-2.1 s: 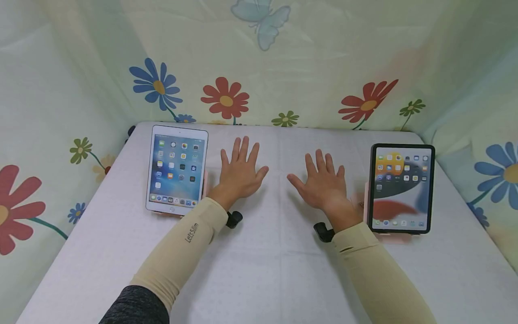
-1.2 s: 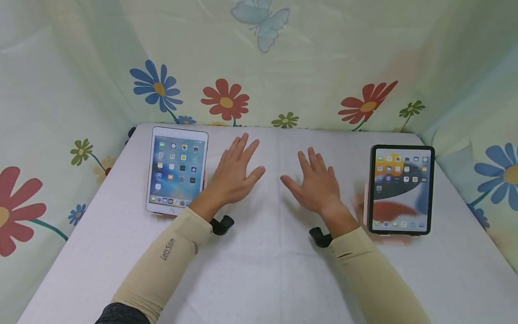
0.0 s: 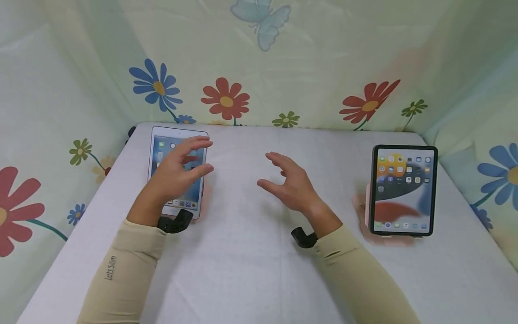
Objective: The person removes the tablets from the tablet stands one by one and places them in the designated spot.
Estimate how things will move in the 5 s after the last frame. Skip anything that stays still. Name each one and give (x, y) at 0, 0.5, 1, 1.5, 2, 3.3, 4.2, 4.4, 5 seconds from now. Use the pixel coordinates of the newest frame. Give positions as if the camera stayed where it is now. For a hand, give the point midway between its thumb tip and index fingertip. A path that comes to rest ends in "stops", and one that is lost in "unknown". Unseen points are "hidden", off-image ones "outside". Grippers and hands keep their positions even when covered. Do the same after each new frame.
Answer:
white tablet: (177, 172) (177, 172) (177, 172) (177, 172) (177, 172) (177, 171) (186, 168) (191, 167) (207, 167)
left hand: (223, 154) (186, 143) (167, 144) (168, 146) (172, 145) (176, 144) (179, 140) (182, 140) (198, 140)
right hand: (273, 168) (261, 167) (250, 166) (235, 159) (220, 153) (210, 148) (220, 139) (224, 138) (242, 137)

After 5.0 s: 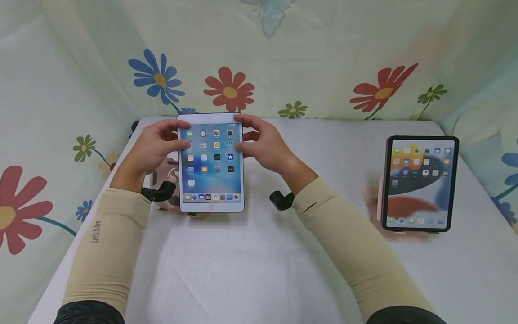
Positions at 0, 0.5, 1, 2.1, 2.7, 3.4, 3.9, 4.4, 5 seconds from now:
white tablet: (210, 163) (229, 166) (245, 170) (265, 178) (269, 183) (268, 188) (268, 189) stops
left hand: (200, 134) (219, 137) (236, 141) (259, 147) (264, 154) (265, 158) stops
right hand: (245, 131) (264, 134) (280, 139) (301, 148) (304, 155) (302, 161) (301, 162) stops

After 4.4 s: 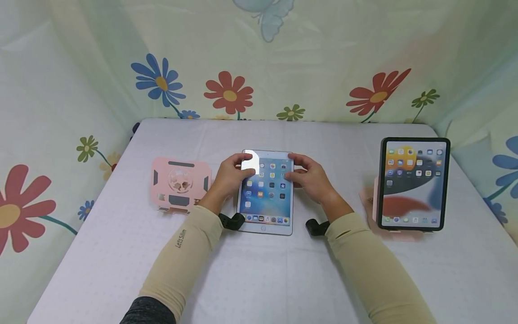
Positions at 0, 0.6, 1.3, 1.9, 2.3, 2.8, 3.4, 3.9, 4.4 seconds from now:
white tablet: (266, 192) (265, 193) (264, 193) (261, 193) (257, 195) stops
right hand: (297, 164) (300, 166) (296, 171) (292, 171) (288, 174) stops

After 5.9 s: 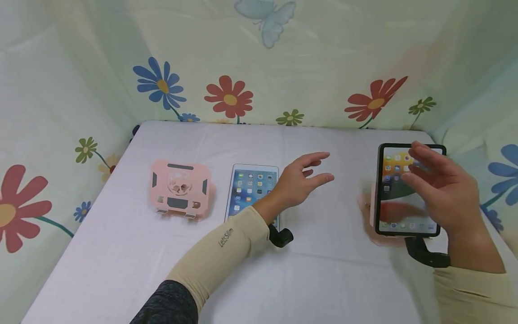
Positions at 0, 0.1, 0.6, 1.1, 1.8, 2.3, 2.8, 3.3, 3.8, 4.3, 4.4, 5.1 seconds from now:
black tablet: (410, 190) (410, 190) (410, 190) (410, 190) (410, 190) (410, 190) (410, 190) (411, 190) (412, 190) (410, 189) (408, 190) (386, 189)
left hand: (342, 165) (347, 165) (366, 166) (377, 164) (381, 160) (392, 164) (398, 170) (398, 171) (399, 169) (393, 164) (392, 162) (371, 157)
right hand: (421, 160) (433, 159) (472, 163) (478, 169) (460, 172) (451, 173) (451, 174) (449, 174) (450, 172) (455, 169) (455, 169) (436, 167)

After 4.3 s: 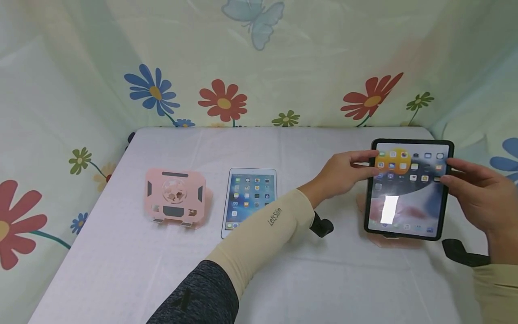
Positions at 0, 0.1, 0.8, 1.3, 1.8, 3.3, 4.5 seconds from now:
black tablet: (409, 189) (407, 190) (384, 190) (364, 186) (345, 185) (310, 192) (310, 196)
left hand: (391, 163) (389, 162) (368, 157) (349, 154) (331, 153) (298, 163) (300, 170)
right hand: (455, 166) (454, 166) (435, 165) (412, 161) (392, 158) (350, 163) (344, 168)

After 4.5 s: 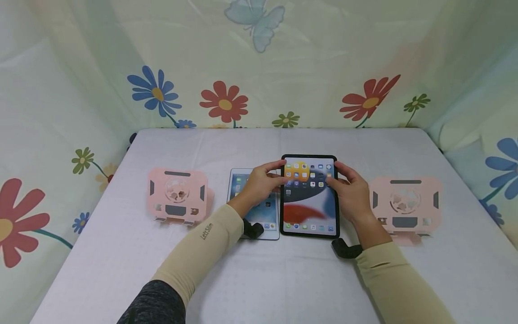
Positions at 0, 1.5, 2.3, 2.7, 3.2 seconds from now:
right hand: (344, 168) (339, 175) (338, 180) stops

